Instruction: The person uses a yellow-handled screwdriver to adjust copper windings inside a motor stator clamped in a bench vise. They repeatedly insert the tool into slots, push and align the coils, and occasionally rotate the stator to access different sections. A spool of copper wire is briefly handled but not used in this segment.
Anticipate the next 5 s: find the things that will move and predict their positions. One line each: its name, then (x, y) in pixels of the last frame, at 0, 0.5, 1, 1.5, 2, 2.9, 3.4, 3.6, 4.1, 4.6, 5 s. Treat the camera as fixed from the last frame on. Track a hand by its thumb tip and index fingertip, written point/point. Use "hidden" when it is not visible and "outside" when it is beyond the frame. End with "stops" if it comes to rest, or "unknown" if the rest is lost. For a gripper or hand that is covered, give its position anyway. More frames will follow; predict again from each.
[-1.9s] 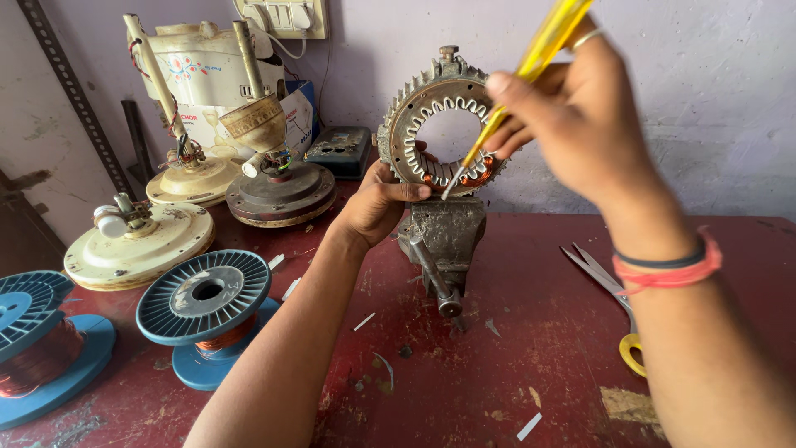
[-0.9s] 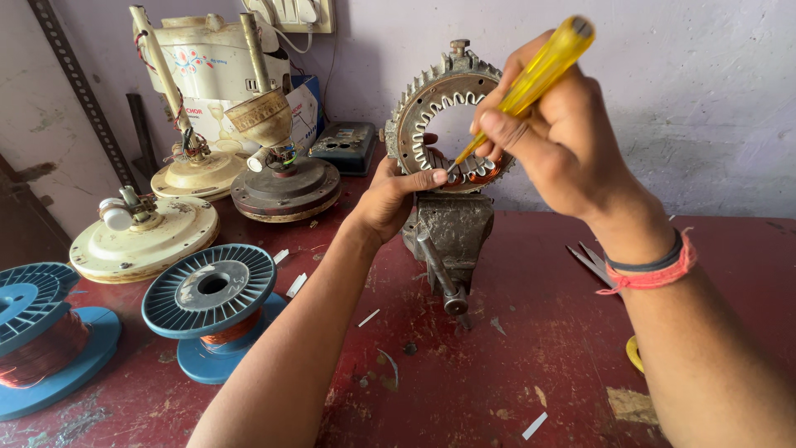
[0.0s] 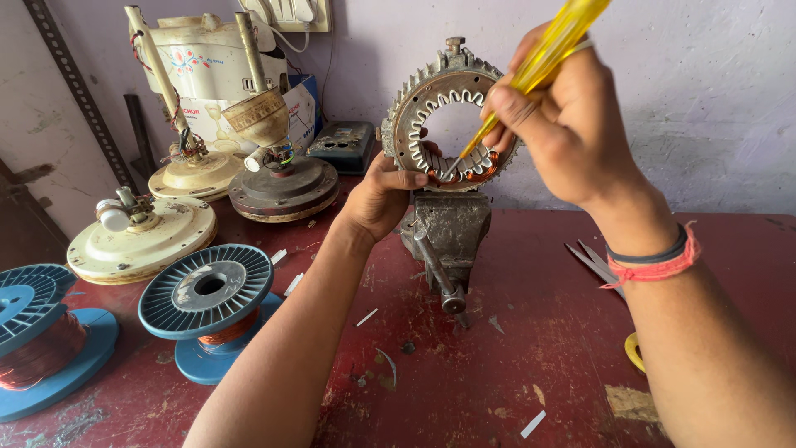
yellow-handled screwdriver: (522, 82) (532, 79) (533, 79) (532, 80) (595, 86) (466, 123) (454, 121) (454, 121) (456, 122) (451, 119) (449, 114)
left hand: (422, 182)/(433, 146) (425, 183)/(429, 144) (422, 183)/(430, 146) (431, 174)/(434, 147) (428, 176)/(425, 146) (430, 175)/(431, 142) (425, 176)/(423, 140) (428, 173)/(430, 145) (435, 178)/(420, 130) (445, 213)/(410, 232) (440, 122)/(451, 134)
right hand: (499, 89)/(518, 72) (526, 57)/(550, 49) (532, 57)/(555, 49) (522, 62)/(545, 55) (625, 40)/(633, 36) (456, 125)/(441, 132) (440, 153)/(436, 151) (441, 150)/(433, 146) (439, 154)/(432, 150) (440, 154)/(431, 150) (439, 146)/(429, 145)

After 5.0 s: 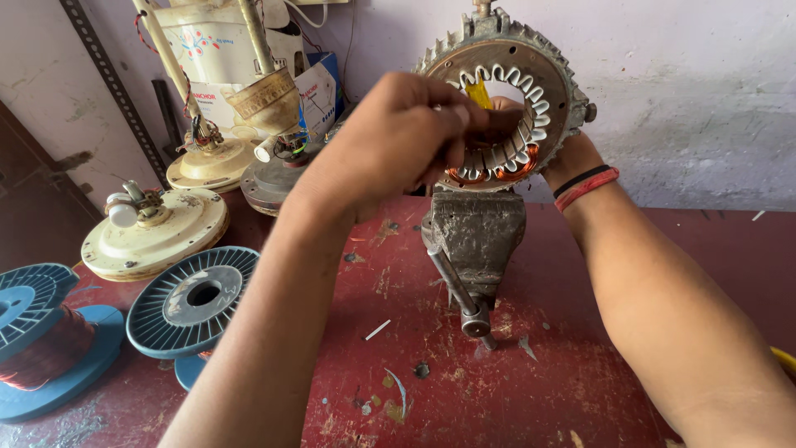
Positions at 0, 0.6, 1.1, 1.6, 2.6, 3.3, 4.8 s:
yellow-handled screwdriver: (481, 100) (487, 105) (478, 107) (505, 160) (612, 369) stops
thin loose copper wire: (398, 224) (389, 232) (367, 255) (417, 332) (502, 249) (440, 296) (411, 379)
left hand: (467, 114)/(481, 128) (461, 120)/(507, 73) (293, 322)/(330, 345) (406, 145)/(355, 135) (465, 178)/(468, 144) (463, 182)/(454, 149) (469, 182)/(446, 149)
right hand: (469, 139)/(457, 136) (469, 136)/(452, 135) (461, 134)/(447, 139) (531, 119)/(522, 121) (537, 170)/(562, 207) (378, 440)/outside (469, 318)/(473, 311)

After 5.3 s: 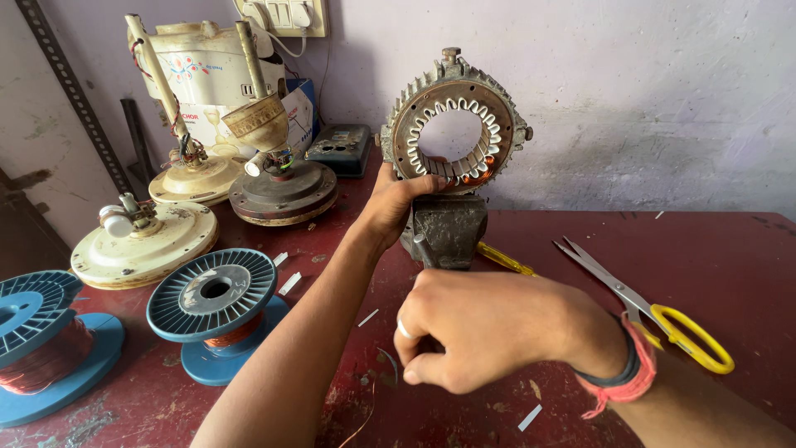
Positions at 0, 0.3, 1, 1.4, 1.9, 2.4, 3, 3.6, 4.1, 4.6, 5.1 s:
thin loose copper wire: (373, 392) (393, 395) (429, 313) (447, 322) (439, 309) (418, 297) (415, 290) (412, 293) (412, 294) (407, 300) (410, 341)
left hand: (440, 179)/(419, 157) (453, 183)/(432, 152) (436, 182)/(435, 147) (442, 180)/(423, 144) (434, 188)/(423, 157) (431, 176)/(421, 160) (430, 177)/(437, 163) (431, 181)/(419, 156) (436, 184)/(421, 156) (434, 183)/(425, 155) (435, 184)/(418, 148)
right hand: (420, 378)/(418, 377) (409, 390)/(404, 394) (435, 215)/(466, 235) (445, 235)/(464, 242) (455, 191)/(447, 182) (457, 193)/(450, 185) (450, 201)/(443, 188) (463, 196)/(452, 183) (462, 195)/(445, 187) (431, 222)/(434, 222) (434, 236)/(432, 232)

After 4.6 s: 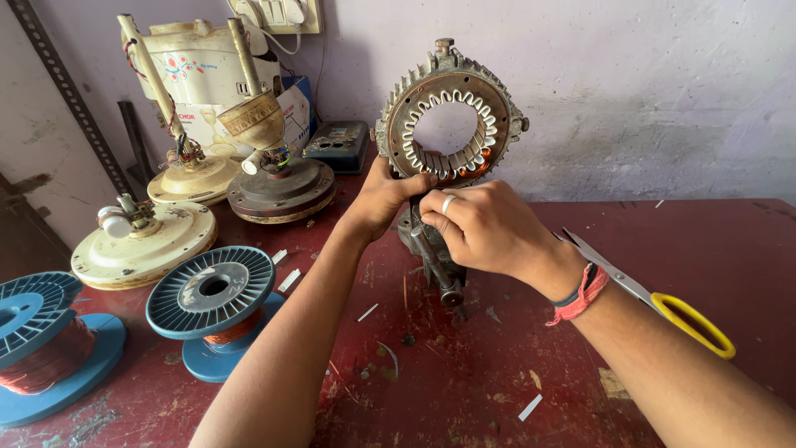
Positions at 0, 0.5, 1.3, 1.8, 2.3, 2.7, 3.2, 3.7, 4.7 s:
thin loose copper wire: (405, 295) (410, 337) (436, 330) (441, 307) (439, 248) (369, 288) (361, 294) (398, 287) (404, 288)
left hand: (430, 177)/(421, 150) (432, 178)/(414, 143) (422, 183)/(391, 142) (408, 201)/(458, 189) (446, 208)/(452, 193) (381, 200)/(377, 197) (443, 179)/(386, 131) (427, 171)/(417, 135) (426, 172)/(426, 142)
right hand: (427, 217)/(431, 216) (431, 230)/(429, 227) (456, 306)/(429, 302) (466, 292)/(433, 301) (465, 183)/(457, 188) (469, 172)/(458, 151) (463, 170)/(462, 148) (461, 179)/(454, 146) (438, 181)/(435, 153)

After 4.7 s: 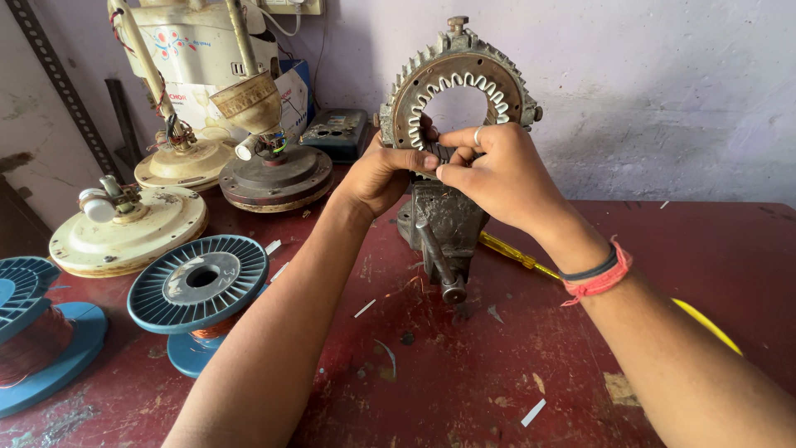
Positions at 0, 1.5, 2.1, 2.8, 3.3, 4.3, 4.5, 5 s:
thin loose copper wire: (405, 285) (409, 269) (411, 284) (411, 273) (412, 274) (384, 323) stops
left hand: (432, 162)/(433, 129) (418, 170)/(428, 136) (434, 176)/(433, 138) (434, 172)/(437, 142) (436, 173)/(442, 142) (433, 179)/(436, 141) (424, 158)/(425, 122) (426, 167)/(429, 130)
right hand: (446, 172)/(442, 142) (440, 172)/(444, 167) (451, 177)/(453, 168) (453, 155)/(457, 145) (461, 191)/(465, 180) (520, 219)/(528, 220) (536, 263)/(539, 250) (537, 255)/(537, 252)

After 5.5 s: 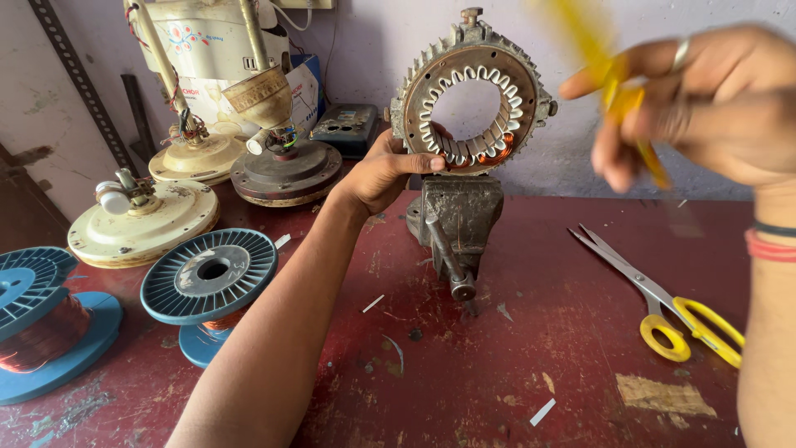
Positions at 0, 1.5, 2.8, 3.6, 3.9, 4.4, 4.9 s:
yellow-handled screwdriver: (622, 106) (500, 174) (528, 94) (555, 148) (569, 135) (508, 226) (559, 93)
right hand: (637, 116)/(600, 99) (479, 161)/(504, 152) (511, 110)/(524, 100) (541, 141)/(550, 136) (532, 132)/(548, 128) (472, 195)/(491, 191) (518, 109)/(533, 95)

